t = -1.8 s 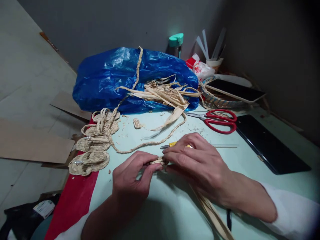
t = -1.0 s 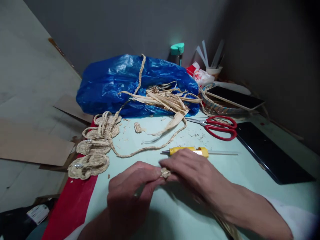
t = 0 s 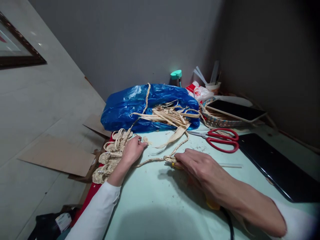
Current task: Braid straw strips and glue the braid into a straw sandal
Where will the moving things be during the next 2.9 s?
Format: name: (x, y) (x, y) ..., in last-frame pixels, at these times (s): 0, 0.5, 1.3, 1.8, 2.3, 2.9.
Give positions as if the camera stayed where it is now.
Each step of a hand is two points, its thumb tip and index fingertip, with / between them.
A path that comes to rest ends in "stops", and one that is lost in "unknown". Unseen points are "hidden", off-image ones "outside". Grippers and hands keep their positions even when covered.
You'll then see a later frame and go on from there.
short straw braid: (170, 159) (173, 152) (178, 144) (177, 147) stops
small oval coil of braided straw: (145, 141) (147, 135) (161, 138) (159, 136) (159, 137) (158, 140)
left hand: (146, 142)/(144, 139) (150, 136)/(149, 135) (176, 143)/(173, 137) (168, 137)/(169, 141) (176, 142)/(172, 140) (174, 142)/(172, 144)
right hand: (182, 163)/(181, 171) (189, 159)/(182, 162) (188, 151)/(186, 158) (186, 155)/(185, 160) (191, 158)/(188, 163) (195, 163)/(187, 164)

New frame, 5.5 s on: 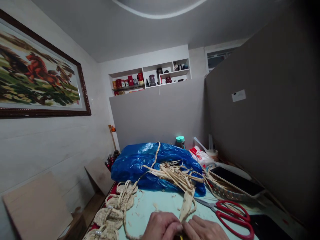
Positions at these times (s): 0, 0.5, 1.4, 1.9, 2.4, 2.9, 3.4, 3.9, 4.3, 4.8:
short straw braid: hidden hidden (186, 223) (185, 222) (184, 229) (184, 233) (182, 232) (185, 220) (186, 219) (184, 222)
small oval coil of braided straw: hidden (161, 215) (161, 215) (161, 215) (161, 215) (161, 215) (161, 215) (161, 215) (161, 216) (169, 217)
bunch of loose straw ends: hidden hidden hidden (232, 221) (225, 221) (221, 217) hidden hidden hidden hidden

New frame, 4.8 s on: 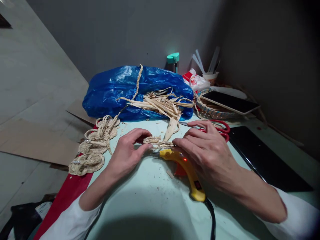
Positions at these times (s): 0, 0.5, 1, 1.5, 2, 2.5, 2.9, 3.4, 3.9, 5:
short straw braid: (166, 144) (167, 145) (167, 146) (163, 151) (163, 152) (162, 150) (162, 154) (153, 145) (145, 138) (129, 120)
small oval coil of braided straw: (151, 140) (146, 140) (148, 142) (147, 150) (145, 151) (147, 148) (144, 147) stops
red-handled scissors: (215, 129) (215, 129) (215, 129) (215, 129) (215, 129) (215, 129) (215, 129) (215, 129) hidden (205, 119)
bunch of loose straw ends: hidden hidden hidden hidden hidden hidden hidden hidden (178, 127) (178, 92)
left hand: (151, 143)/(151, 137) (147, 140)/(149, 134) (149, 143)/(152, 138) (154, 152)/(157, 148) (155, 151)/(155, 152) (149, 142)/(154, 143) (153, 144)/(160, 142) (167, 163)/(166, 174) (146, 141)/(148, 149) (130, 112)/(138, 122)
right hand: (178, 144)/(177, 149) (177, 147)/(178, 150) (177, 149)/(177, 151) (175, 153)/(172, 154) (174, 154)/(171, 155) (177, 150)/(176, 157) (177, 151)/(176, 159) (172, 162)/(176, 169) (206, 117)/(202, 113) (219, 126)/(213, 121)

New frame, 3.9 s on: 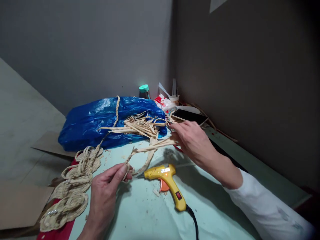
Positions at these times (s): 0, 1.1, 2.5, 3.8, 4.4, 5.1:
short straw braid: (128, 164) (110, 154) (147, 153) (152, 153) (152, 145) (136, 165)
red-handled scissors: hidden (176, 135) hidden (169, 159) (171, 136) (176, 138)
bunch of loose straw ends: (158, 145) (153, 119) (204, 127) (167, 115) (163, 117) (163, 117)
left hand: (128, 167)/(132, 174) (110, 149)/(118, 155) (150, 150)/(154, 154) (156, 148)/(156, 157) (154, 145)/(157, 146) (137, 168)/(140, 164)
right hand: (172, 136)/(169, 133) (186, 139)/(181, 135) unknown

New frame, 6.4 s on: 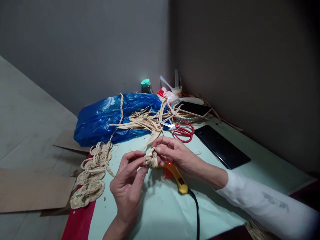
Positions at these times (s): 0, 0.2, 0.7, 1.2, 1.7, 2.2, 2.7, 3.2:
short straw braid: (151, 159) (149, 165) (148, 169) (144, 169) (135, 169) (111, 166) (108, 170) (119, 175)
yellow hot glue gun: (173, 170) (173, 170) (173, 170) (173, 170) (173, 170) (170, 167) (176, 171) (156, 183)
left hand: (145, 166)/(148, 161) (147, 165)/(144, 154) (142, 169)/(149, 159) (138, 157)/(139, 157) (130, 161)/(132, 159) (109, 159)/(111, 153) (106, 163)/(111, 158) (116, 168)/(120, 158)
right hand: (155, 148)/(154, 150) (151, 155)/(151, 155) (151, 162)/(145, 158) (152, 176)/(145, 176) (173, 168)/(183, 169) (177, 175)/(181, 177) (166, 179)/(166, 177) (152, 188)/(144, 181)

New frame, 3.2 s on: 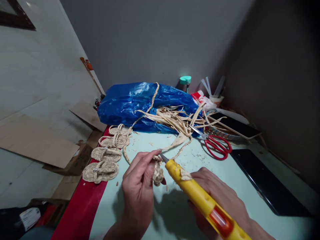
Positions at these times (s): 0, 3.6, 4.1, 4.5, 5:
short straw braid: (158, 171) (167, 178) (174, 179) stops
yellow hot glue gun: (202, 200) hidden hidden hidden (192, 192)
left hand: (154, 162)/(163, 153) (157, 165)/(161, 160) (164, 166)/(161, 155) (166, 160)/(162, 148) (164, 158)/(161, 154)

